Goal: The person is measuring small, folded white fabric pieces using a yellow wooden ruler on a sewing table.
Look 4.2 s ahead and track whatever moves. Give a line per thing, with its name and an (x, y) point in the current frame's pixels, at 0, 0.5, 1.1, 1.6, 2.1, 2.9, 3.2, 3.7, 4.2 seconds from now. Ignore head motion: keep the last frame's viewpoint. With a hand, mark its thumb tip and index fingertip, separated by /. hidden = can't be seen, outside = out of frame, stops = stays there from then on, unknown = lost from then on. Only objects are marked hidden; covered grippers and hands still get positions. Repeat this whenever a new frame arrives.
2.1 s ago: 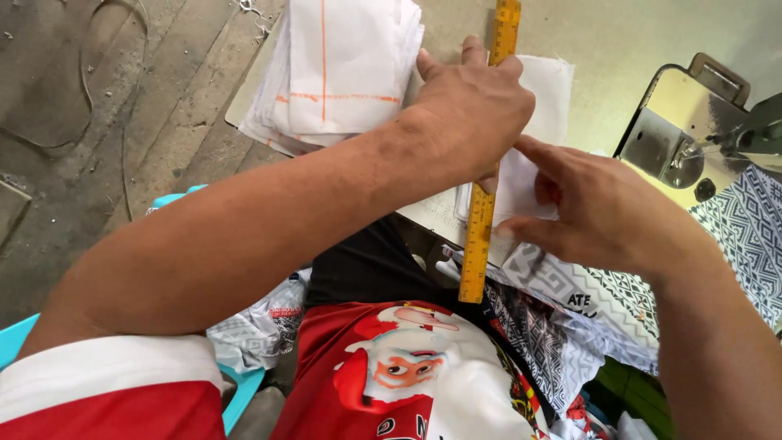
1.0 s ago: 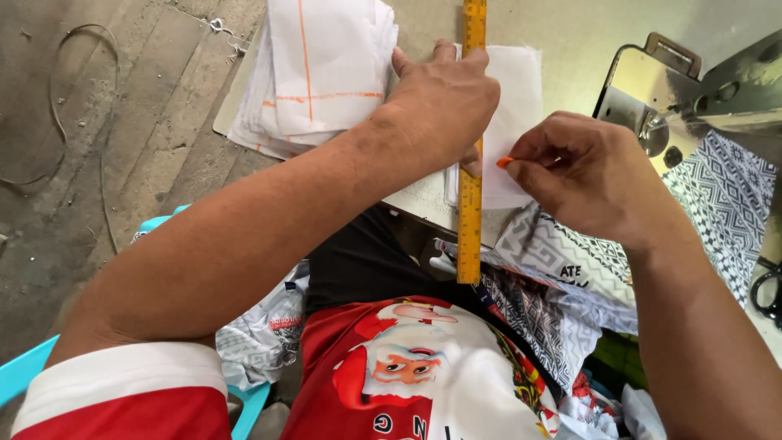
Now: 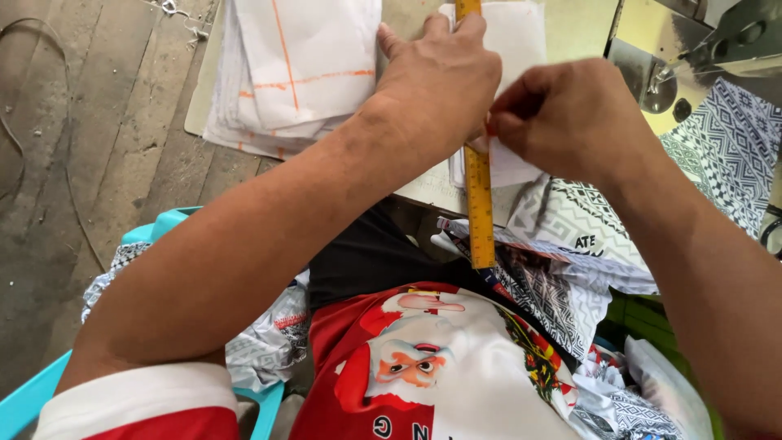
yellow wooden ruler: (474, 122) (470, 114) (465, 112) (469, 129) (657, 97) (628, 115) (585, 124) (577, 122) (575, 120)
orange tailor's chalk: (489, 123) (507, 173) (528, 232) (500, 288) hidden hidden hidden hidden hidden
white fabric piece: (506, 86) (506, 86) (506, 86) (506, 86) (509, 99) (388, 62) (332, 45) (333, 29) (330, 28)
left hand: (480, 140)/(473, 87) (485, 151)/(464, 91) (485, 147)/(461, 75) (492, 142)/(469, 66) (491, 187)/(516, 149) unknown
right hand: (493, 123)/(496, 124) outside/(482, 3) (539, 220)/(523, 214) (504, 246)/(459, 256) (644, 279)/(603, 281) (641, 273)/(601, 276) (616, 272)/(577, 276) (618, 273)/(577, 275) (612, 272)/(571, 278)

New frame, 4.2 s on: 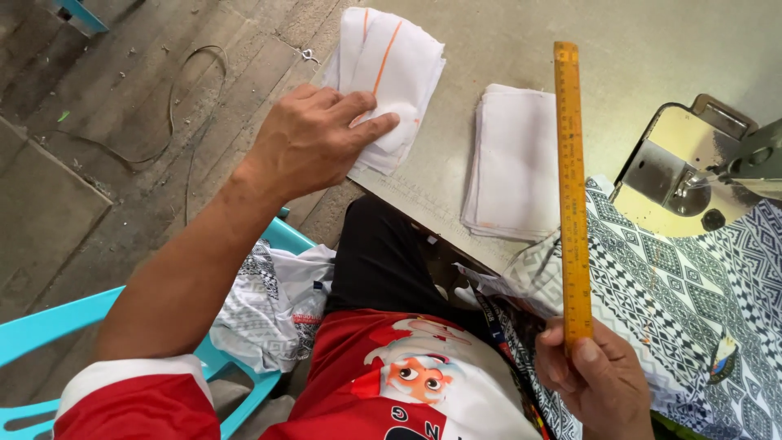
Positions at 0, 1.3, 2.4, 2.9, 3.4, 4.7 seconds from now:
yellow wooden ruler: (572, 196) (539, 211) (548, 209) (509, 190) (509, 190) (501, 179)
left hand: (362, 124)/(391, 117) (481, 205)/(488, 171) (493, 175)/(493, 149) (485, 186)/(496, 150) (477, 201)/(489, 167) (480, 200)/(491, 170)
right hand: (582, 343)/(545, 340) (542, 352)/(508, 347) (539, 357)/(507, 355) (545, 365)/(533, 328) (499, 251)/(522, 133) (487, 252)/(512, 134)

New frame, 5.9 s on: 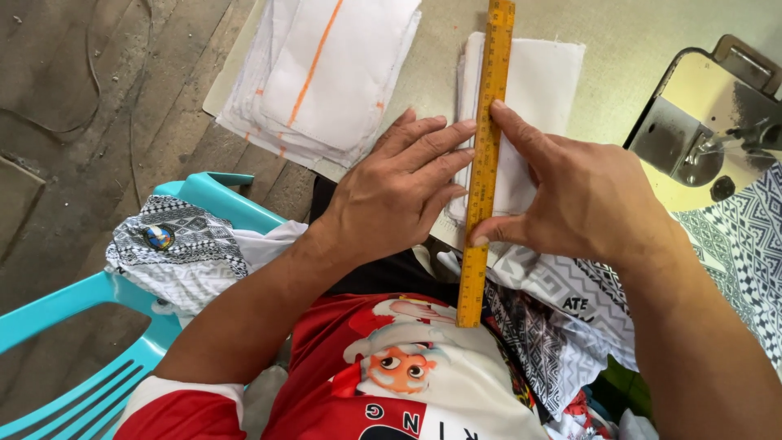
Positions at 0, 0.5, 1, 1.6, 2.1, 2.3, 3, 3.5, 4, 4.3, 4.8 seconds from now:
orange tailor's chalk: hidden hidden hidden (553, 176) (535, 154) (532, 154) (511, 190) (489, 201) hidden hidden hidden
left hand: (462, 187)/(474, 149) (460, 189)/(470, 162) (499, 154)/(490, 100) (497, 170)/(471, 116) (493, 185)/(470, 106) (491, 187)/(468, 112) (493, 181)/(468, 117) (496, 183)/(473, 104) (492, 179)/(476, 108) (490, 184)/(463, 124) (489, 168)/(474, 96)
right hand: (469, 246)/(495, 96) (469, 246)/(497, 100) (465, 247)/(488, 109) (559, 195)/(533, 122) (549, 170)/(542, 123) (539, 163)/(532, 151) (527, 197)/(513, 194) (497, 205)/(496, 203) (504, 113)/(503, 116) (524, 26)/(511, 31) (494, 146)/(499, 153)

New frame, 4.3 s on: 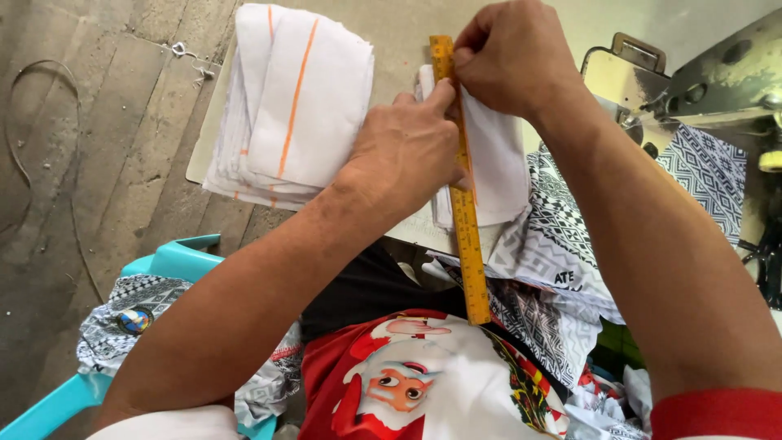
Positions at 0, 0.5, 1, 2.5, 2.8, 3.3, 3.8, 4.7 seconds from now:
yellow wooden ruler: (461, 180) (459, 179) (458, 184) (590, 185) (563, 181) (548, 182) (548, 194) (523, 199)
white fabric piece: (486, 144) (486, 144) (486, 144) hidden (315, 92) (310, 102) (309, 109) (309, 109)
left hand: (473, 191)/(435, 144) (468, 177)/(439, 117) (468, 159)/(456, 109) unknown
right hand: (469, 53)/(458, 58) (470, 157)/(474, 162) (588, 246)/(556, 245) (598, 303)/(568, 307) (573, 296)/(547, 300) (559, 294)/(534, 302) (564, 311)/(533, 311) (552, 315)/(522, 321)

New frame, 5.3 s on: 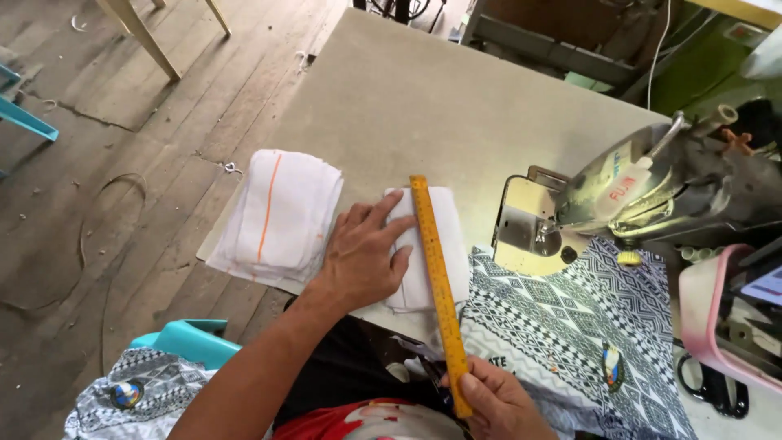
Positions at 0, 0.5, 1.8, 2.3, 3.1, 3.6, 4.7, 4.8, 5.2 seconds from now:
yellow wooden ruler: (440, 293) (443, 289) (422, 267) (423, 264) (415, 261) stops
left hand: (408, 255)/(416, 221) (414, 252)/(414, 215) (404, 256)/(397, 209) (405, 243)/(402, 209) (399, 270)/(402, 244) (407, 278)/(412, 242) stops
right hand: (462, 378)/(442, 388) (486, 385)/(479, 339) (424, 306)/(417, 222) (433, 313)/(419, 222) (425, 314)/(416, 220) (430, 315)/(412, 222) stops

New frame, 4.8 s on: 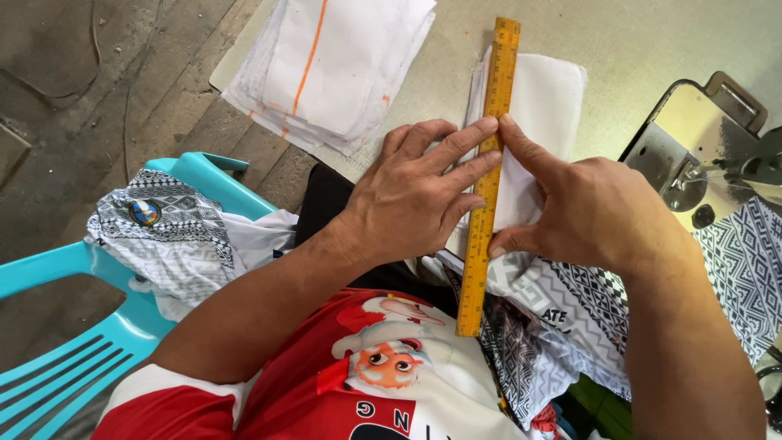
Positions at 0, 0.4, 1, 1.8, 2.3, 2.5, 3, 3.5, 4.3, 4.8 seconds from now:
orange tailor's chalk: hidden hidden hidden (570, 193) (512, 187) (505, 192) (507, 206) (492, 212) hidden hidden
left hand: (477, 197)/(496, 152) (476, 198)/(496, 153) (479, 203)/(494, 152) (484, 207)/(475, 134) (487, 208)/(477, 127) (487, 205)/(478, 131) (487, 202)/(477, 131) (486, 203)/(487, 123) (485, 210)/(494, 113) (484, 207)/(491, 121)
right hand: (492, 254)/(499, 119) (491, 252)/(500, 119) (493, 250)/(500, 118) (561, 218)/(551, 144) (519, 208)/(517, 172) (508, 204)/(508, 185) (514, 216)/(513, 212) (494, 223)/(492, 222) (529, 57)/(511, 61) (509, 166)/(503, 170)

